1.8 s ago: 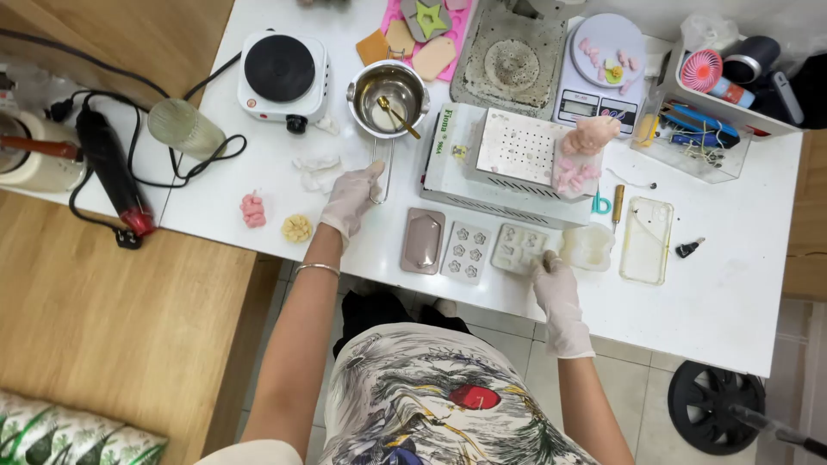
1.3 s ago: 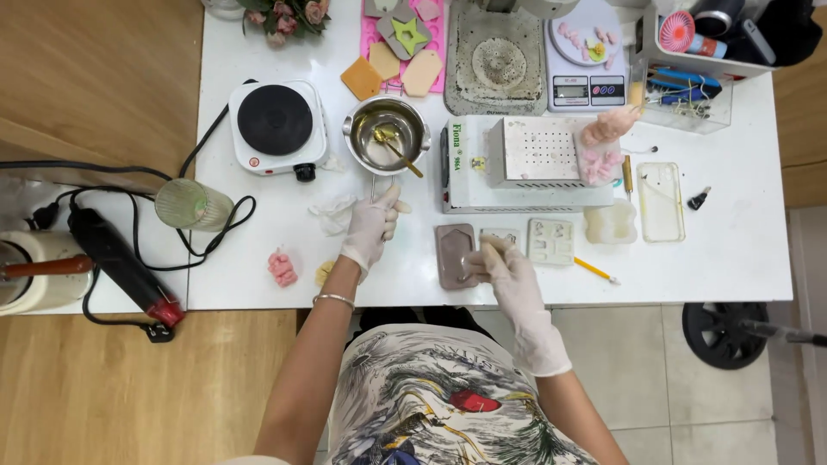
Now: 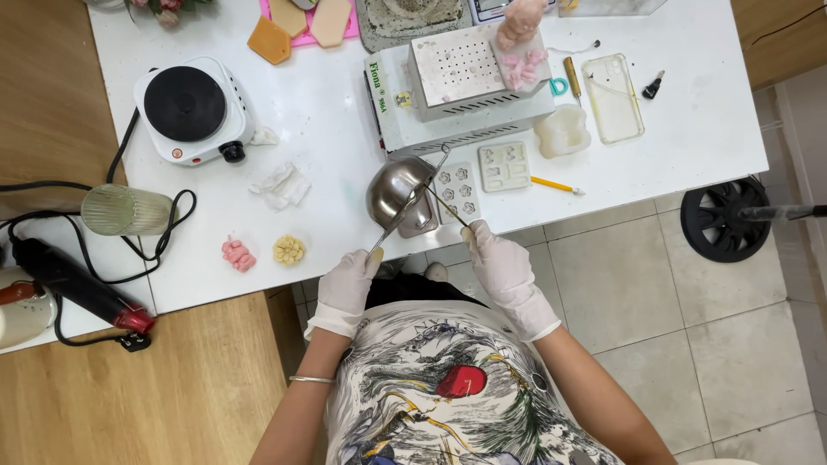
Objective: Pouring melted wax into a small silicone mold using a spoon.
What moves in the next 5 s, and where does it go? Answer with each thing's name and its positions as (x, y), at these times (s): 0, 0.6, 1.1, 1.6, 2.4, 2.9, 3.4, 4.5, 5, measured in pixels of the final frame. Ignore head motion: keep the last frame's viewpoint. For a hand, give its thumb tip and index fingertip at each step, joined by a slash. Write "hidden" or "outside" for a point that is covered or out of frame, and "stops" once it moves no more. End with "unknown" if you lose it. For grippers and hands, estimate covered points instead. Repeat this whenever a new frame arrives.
steel melting pot with wire handle: (401, 194) (419, 218) (424, 216) (415, 215) (418, 216) (406, 205) (369, 192) (186, 155) (187, 130)
gold spoon: (446, 205) (468, 219) (461, 226) (465, 222) (458, 229) (453, 210) hidden (261, 152) (209, 145)
left hand: (378, 258)/(366, 265) (372, 276)/(355, 281) (372, 277)/(355, 280) (362, 273)/(348, 277) (365, 269)/(349, 272) (360, 266)/(346, 268) (349, 256)/(351, 277) (240, 200)/(264, 216) (205, 206)/(275, 208)
right hand: (466, 235)/(475, 231) (490, 236)/(487, 221) (487, 247)/(482, 236) (495, 243)/(485, 233) (492, 243)/(485, 232) (486, 227)/(478, 217) (495, 229)/(480, 224) (304, 176)/(309, 192) (315, 156)/(314, 177)

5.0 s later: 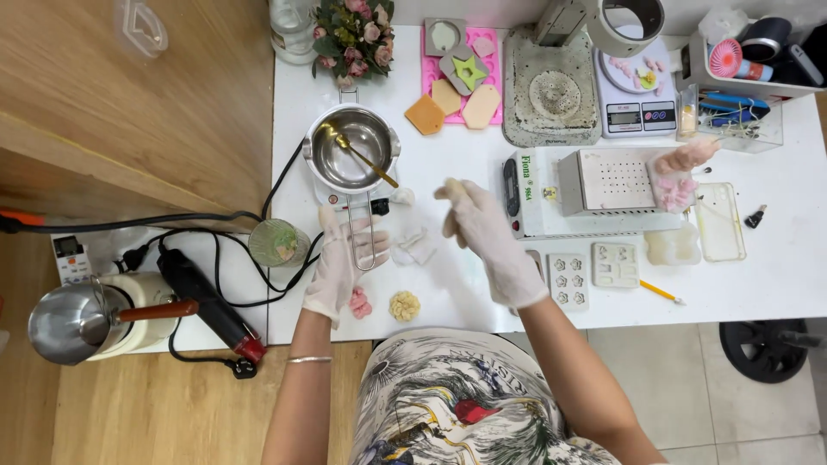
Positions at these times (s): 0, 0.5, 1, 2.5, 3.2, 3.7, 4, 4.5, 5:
white multi-cavity silicone mold: (615, 265) (615, 265) (615, 265) (496, 225) (322, 148) (305, 133) (287, 133) (285, 122) (286, 120)
left hand: (326, 207)/(373, 220) (381, 211)/(386, 210) (370, 207)/(354, 205) (467, 220)/(466, 216) (306, 136)/(311, 131) (285, 125)/(286, 128) (273, 143)/(269, 144) (291, 149)/(286, 141) (298, 145)/(290, 131)
right hand: (449, 182)/(435, 199) (569, 294)/(554, 296) (601, 305)/(588, 306) (528, 221)/(541, 191) (325, 137)/(328, 116) (322, 101)/(318, 99) (345, 121)/(343, 112) (303, 146)/(308, 120) (308, 123)/(303, 110)

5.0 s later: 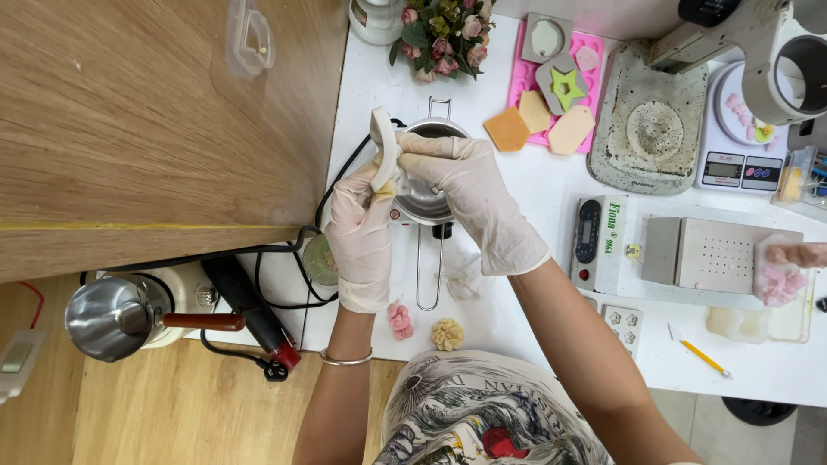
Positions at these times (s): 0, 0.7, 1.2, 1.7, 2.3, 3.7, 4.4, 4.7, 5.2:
white multi-cavity silicone mold: (384, 155) (409, 168) (422, 196) (421, 216) (406, 213) (410, 200) (414, 187) (403, 191) (411, 190)
left hand: (389, 186)/(382, 165) (393, 177)/(389, 162) (415, 190)/(417, 168) (413, 196)/(417, 173) (420, 180)/(415, 178) (413, 173)/(414, 169) (422, 151)/(427, 157) (407, 160)/(403, 164) (412, 167)/(411, 163)
right hand: (408, 163)/(400, 141) (416, 175)/(423, 131) (423, 193)/(424, 159) (428, 186)/(422, 170) (427, 180)/(423, 171) (421, 184)/(427, 150) (434, 158)/(427, 140) (440, 164)/(436, 152) (427, 179)/(432, 150)

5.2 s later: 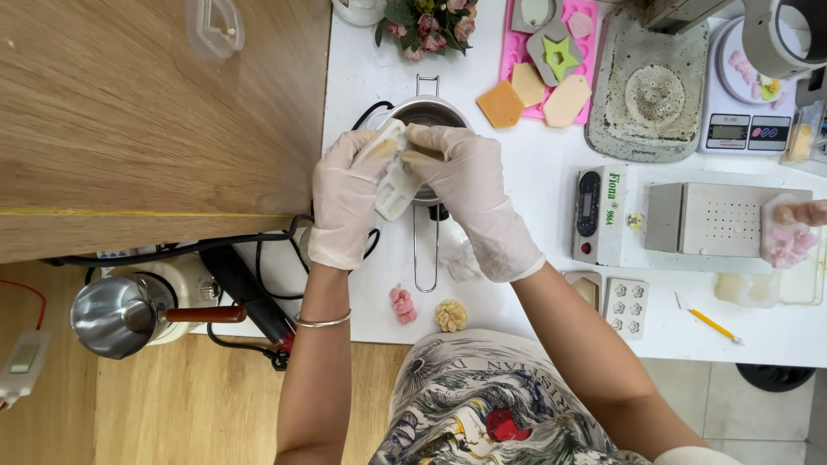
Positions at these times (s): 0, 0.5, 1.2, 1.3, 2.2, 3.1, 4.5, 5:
white multi-cavity silicone mold: (393, 171) (397, 175) (384, 166) (389, 167) (377, 179) (344, 216) (406, 167) (389, 168)
left hand: (390, 147)/(390, 143) (393, 152)/(393, 142) (370, 150)/(368, 144) (376, 151)/(372, 146) (345, 159)/(352, 157) (348, 215)/(333, 177) (405, 153)/(406, 144) (392, 145)/(395, 146)
right hand: (409, 158)/(413, 128) (417, 151)/(411, 136) (395, 173)/(406, 130) (402, 167)/(408, 130) (517, 149)/(482, 126) (774, 99)/(776, 89) (424, 148)/(428, 112) (409, 143)/(407, 124)

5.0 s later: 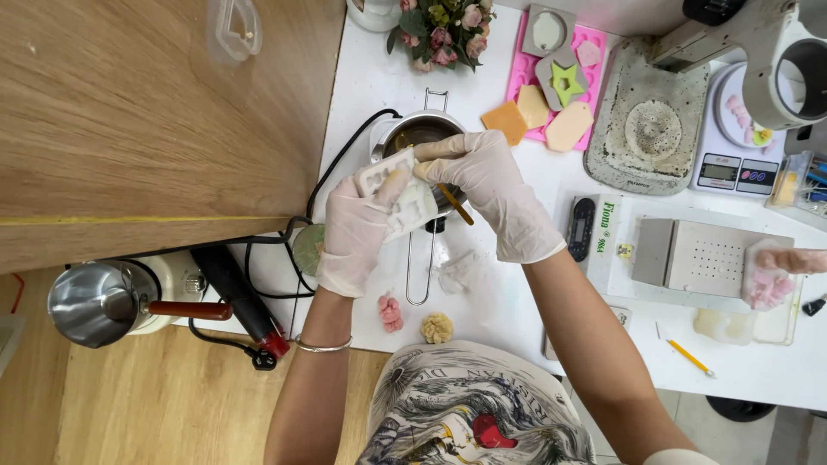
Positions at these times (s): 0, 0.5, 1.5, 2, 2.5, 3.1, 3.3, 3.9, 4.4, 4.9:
white multi-cavity silicone mold: (397, 194) (388, 191) (397, 180) (412, 193) (420, 191) (419, 194) (420, 199) (410, 201) (399, 176) (406, 177)
left hand: (402, 175)/(404, 173) (391, 172)/(392, 169) (406, 162)/(403, 152) (410, 172)/(408, 153) (416, 156)/(419, 153) (415, 157)/(411, 150) (412, 164)/(414, 152) (407, 160)/(411, 156) (383, 154)/(378, 145) (400, 144)/(392, 137)
right hand: (418, 173)/(418, 154) (423, 165)/(420, 153) (426, 165)/(416, 145) (433, 152)/(425, 147) (438, 143)/(430, 143) (426, 153)/(426, 138) (422, 155)/(420, 143) (424, 161)/(419, 158) (429, 162)/(427, 136) (424, 153)/(425, 142)

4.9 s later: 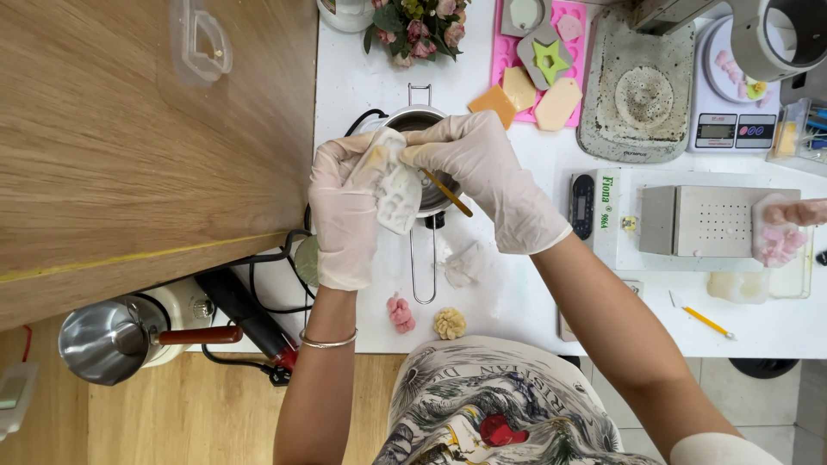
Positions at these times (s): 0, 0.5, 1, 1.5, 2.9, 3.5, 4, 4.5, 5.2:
white multi-cavity silicone mold: (392, 181) (381, 171) (389, 179) (377, 159) (373, 182) (396, 196) (400, 197) (391, 181) (404, 208)
left hand: (381, 149)/(372, 142) (365, 159)/(362, 154) (377, 159)/(382, 157) (366, 153)/(356, 144) (361, 169)/(351, 168) (383, 171)/(390, 161) (398, 164)/(398, 166) (374, 155)/(376, 145) (388, 179)/(391, 166)
right hand: (407, 155)/(407, 143) (413, 174)/(410, 147) (397, 194)/(399, 149) (405, 161)/(415, 151) (435, 171)/(429, 149) (402, 178)/(412, 146) (413, 167)/(414, 161) (430, 157)/(443, 133) (423, 170)/(424, 165)

